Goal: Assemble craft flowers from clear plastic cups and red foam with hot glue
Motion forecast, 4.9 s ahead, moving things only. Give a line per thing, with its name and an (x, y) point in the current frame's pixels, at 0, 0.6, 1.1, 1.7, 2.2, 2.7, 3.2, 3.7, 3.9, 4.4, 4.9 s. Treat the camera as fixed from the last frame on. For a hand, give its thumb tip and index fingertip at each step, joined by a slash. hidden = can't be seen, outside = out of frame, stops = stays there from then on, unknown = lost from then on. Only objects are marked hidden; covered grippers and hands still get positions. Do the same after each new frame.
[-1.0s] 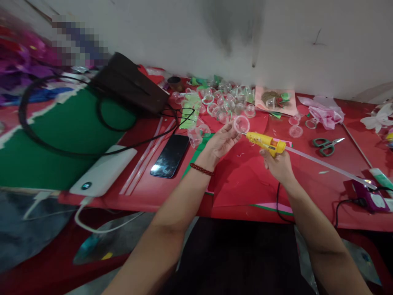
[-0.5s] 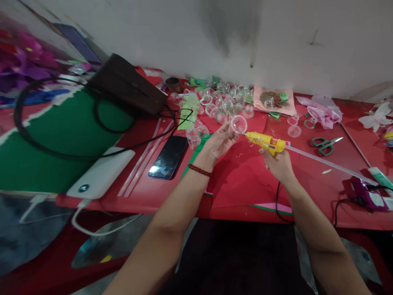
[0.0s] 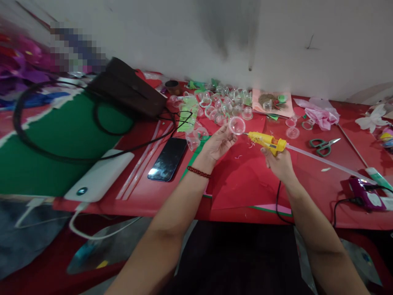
clear plastic cup: (236, 126) (235, 127) (243, 137) (245, 135) (245, 144) (251, 159) stops
yellow hot glue gun: (269, 143) (292, 139) (299, 150) stops
left hand: (235, 128)/(232, 116) (232, 126)/(233, 124) (237, 133)/(239, 131) (242, 133)/(238, 130) (246, 148)/(244, 137) (253, 165)/(258, 154) (252, 164)/(257, 159) (229, 124)/(232, 127) (231, 125)/(233, 126) (233, 126)/(235, 126) (237, 130)/(237, 127)
right hand: (258, 145)/(262, 155) (275, 149)/(287, 150) (294, 148)/(296, 151) (262, 138)/(260, 143) (260, 158)/(257, 152) (273, 154)/(268, 152) (271, 147)/(268, 147) (250, 158)/(247, 152) (250, 160)/(246, 156) stops

